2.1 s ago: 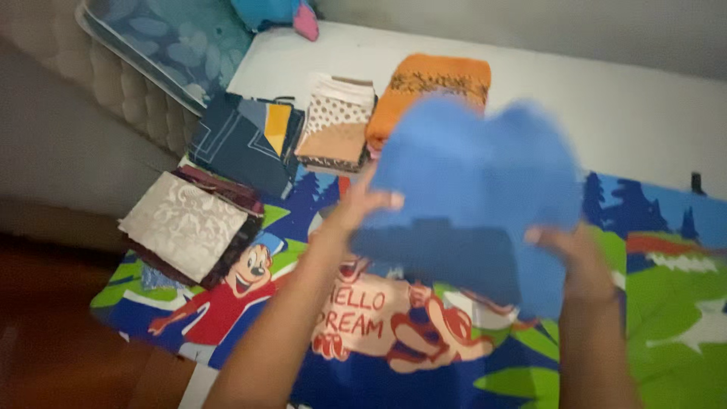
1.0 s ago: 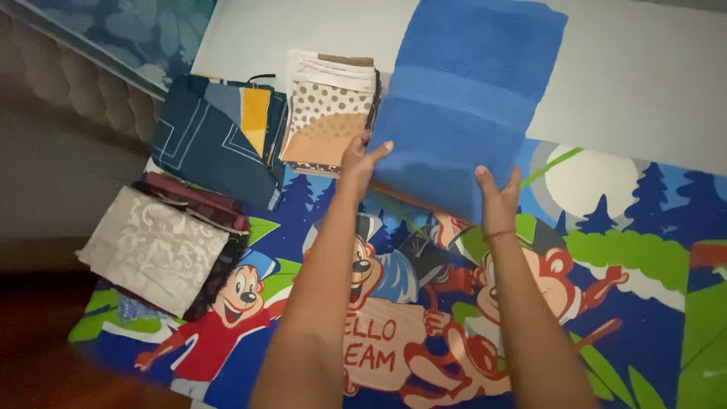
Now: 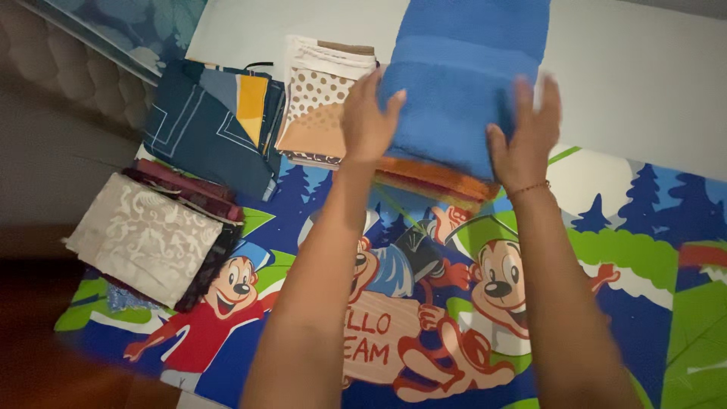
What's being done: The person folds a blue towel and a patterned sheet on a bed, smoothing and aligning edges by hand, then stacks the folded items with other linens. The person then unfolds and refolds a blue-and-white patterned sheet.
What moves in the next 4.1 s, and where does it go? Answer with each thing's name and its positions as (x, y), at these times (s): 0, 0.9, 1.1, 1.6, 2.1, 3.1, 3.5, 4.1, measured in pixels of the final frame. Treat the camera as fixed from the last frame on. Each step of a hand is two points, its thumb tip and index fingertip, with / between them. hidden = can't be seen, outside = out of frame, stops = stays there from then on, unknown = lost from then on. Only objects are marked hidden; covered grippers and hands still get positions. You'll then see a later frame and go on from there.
blue towel: (463, 80) (457, 70) (456, 71) (456, 80) (465, 121) stops
left hand: (404, 91)/(378, 67) (396, 109)/(371, 97) (393, 108)/(376, 94) (388, 133)/(370, 116) (443, 150)/(434, 113) (442, 218)/(446, 188) outside/(474, 394) outside
right hand: (488, 128)/(521, 83) (481, 131)/(524, 118) (486, 134)/(519, 122) (454, 132)/(497, 83) (429, 180)/(438, 152) (448, 225)/(461, 199) (467, 364)/(476, 333) outside

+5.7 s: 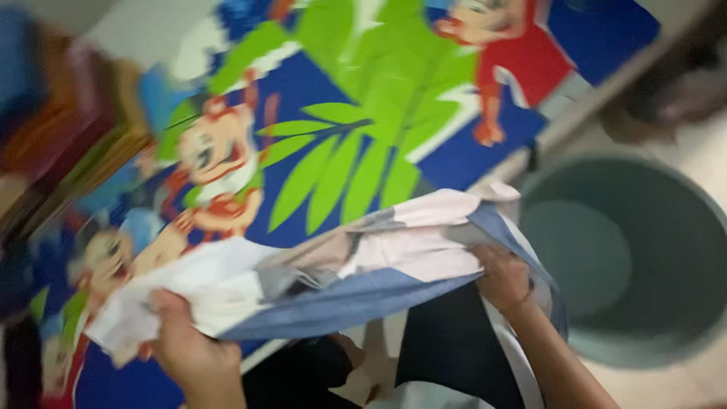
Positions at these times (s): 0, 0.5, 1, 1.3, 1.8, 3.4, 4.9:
white, blue and pink patterned sheet: (346, 267) (196, 191) (240, 172) (224, 196) (255, 191) (297, 215) (263, 280)
left hand: (173, 292)/(186, 273) (181, 339)/(185, 326) (277, 294)/(283, 282) (266, 297)/(274, 288) (313, 296)/(320, 294) (308, 219)/(313, 212) (279, 281)/(275, 270)
right hand: (473, 258)/(464, 241) (262, 125)/(235, 82) (303, 266)/(305, 263) (303, 309)/(286, 301) (319, 280)/(312, 273) (296, 402)/(285, 396) outside

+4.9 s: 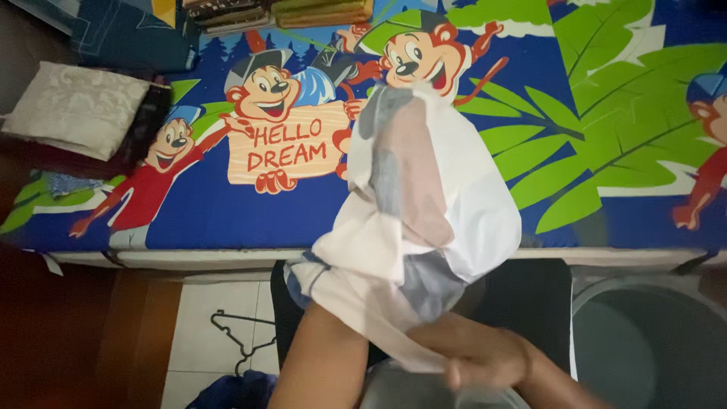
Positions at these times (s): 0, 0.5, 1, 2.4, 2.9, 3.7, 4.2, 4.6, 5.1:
white, blue and pink patterned sheet: (415, 216) (418, 228) (458, 199) (459, 196) (486, 203) (434, 161) (451, 135) (440, 159) (423, 158)
left hand: (411, 226)/(407, 214) (444, 230)/(439, 215) (351, 174)/(359, 143) (254, 206)/(252, 196) (307, 203)/(299, 195) (271, 89)/(261, 85) (305, 225)/(302, 211) (331, 171)/(336, 175) (349, 175)/(346, 167)
right hand: (415, 354)/(398, 344) (475, 190)/(481, 194) (533, 149)/(549, 125) (542, 156)/(546, 156) (620, 192)/(611, 193) (539, 134)/(538, 119) (551, 221)/(553, 182) (342, 84)/(342, 80) (322, 102)/(319, 98)

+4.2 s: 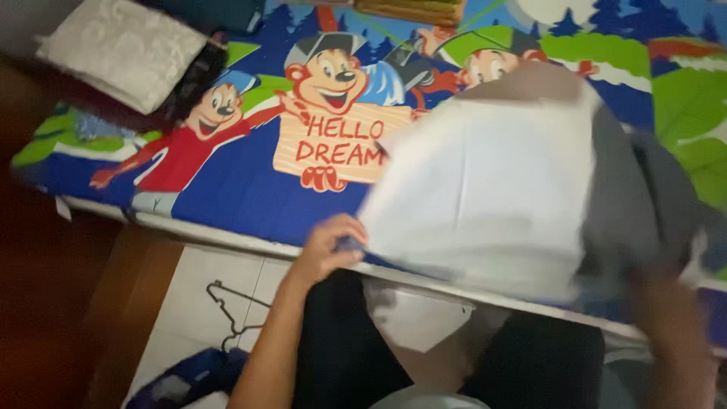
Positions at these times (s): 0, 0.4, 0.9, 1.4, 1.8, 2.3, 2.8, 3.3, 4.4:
white, blue and pink patterned sheet: (534, 187) (507, 204) (481, 191) (431, 159) (442, 163) (450, 186) (461, 164) (460, 186) (502, 141)
left hand: (361, 249)/(361, 233) (384, 184)/(385, 187) (402, 193)/(398, 182) (303, 159)/(286, 154) (321, 132)/(300, 127) (371, 76)/(345, 52) (416, 88)/(407, 78) (371, 83)/(367, 78) (603, 96)/(603, 78)
right hand: (607, 295)/(620, 256) (424, 100)/(425, 96) (388, 108)/(386, 103) (363, 51)/(367, 21) (433, 126)/(439, 106) (527, 137)/(530, 134) (558, 145)/(571, 137) (587, 202)/(596, 192) (592, 260)/(604, 250)

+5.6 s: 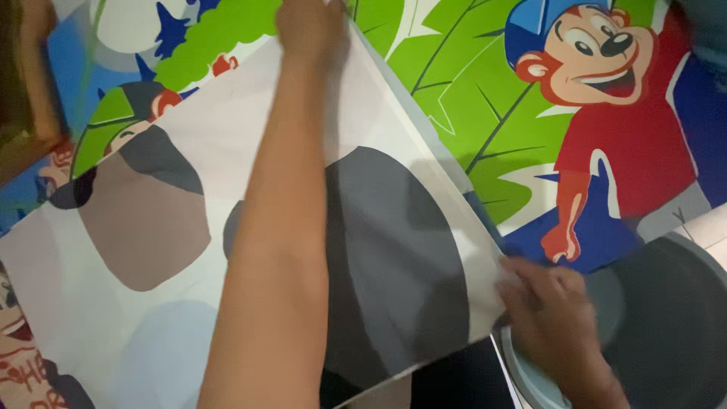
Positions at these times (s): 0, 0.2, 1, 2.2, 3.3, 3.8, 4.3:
white, blue and pink patterned sheet: (244, 244) (252, 242) (263, 239) stops
left hand: (333, 5)/(329, 2) (322, 7)/outside (289, 135)/(264, 97) (220, 208)/(193, 177) (233, 146)/(214, 117) (260, 134)/(211, 102) (328, 115)/(289, 74)
right hand: (505, 295)/(510, 268) (522, 292)/(527, 275) (317, 113)/(309, 75) (264, 124)/(248, 90) (228, 127)/(212, 95) (262, 88)/(254, 44) (377, 33)/outside

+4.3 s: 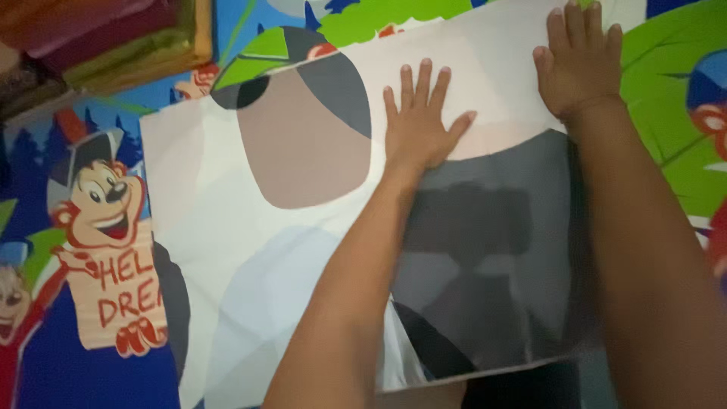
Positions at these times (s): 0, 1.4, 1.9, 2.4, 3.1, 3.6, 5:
left hand: (471, 114)/(443, 68) (488, 242)/(459, 200) (340, 289)/(305, 265) (262, 324)/(215, 310) (268, 323)/(249, 306) (284, 306)/(261, 280) (284, 204)/(268, 172)
right hand: (534, 52)/(553, 17) (560, 232)/(578, 197) (517, 222)/(529, 184) (516, 201)/(526, 165) (470, 217)/(485, 184) (329, 299)/(318, 264) (369, 257)/(368, 219)

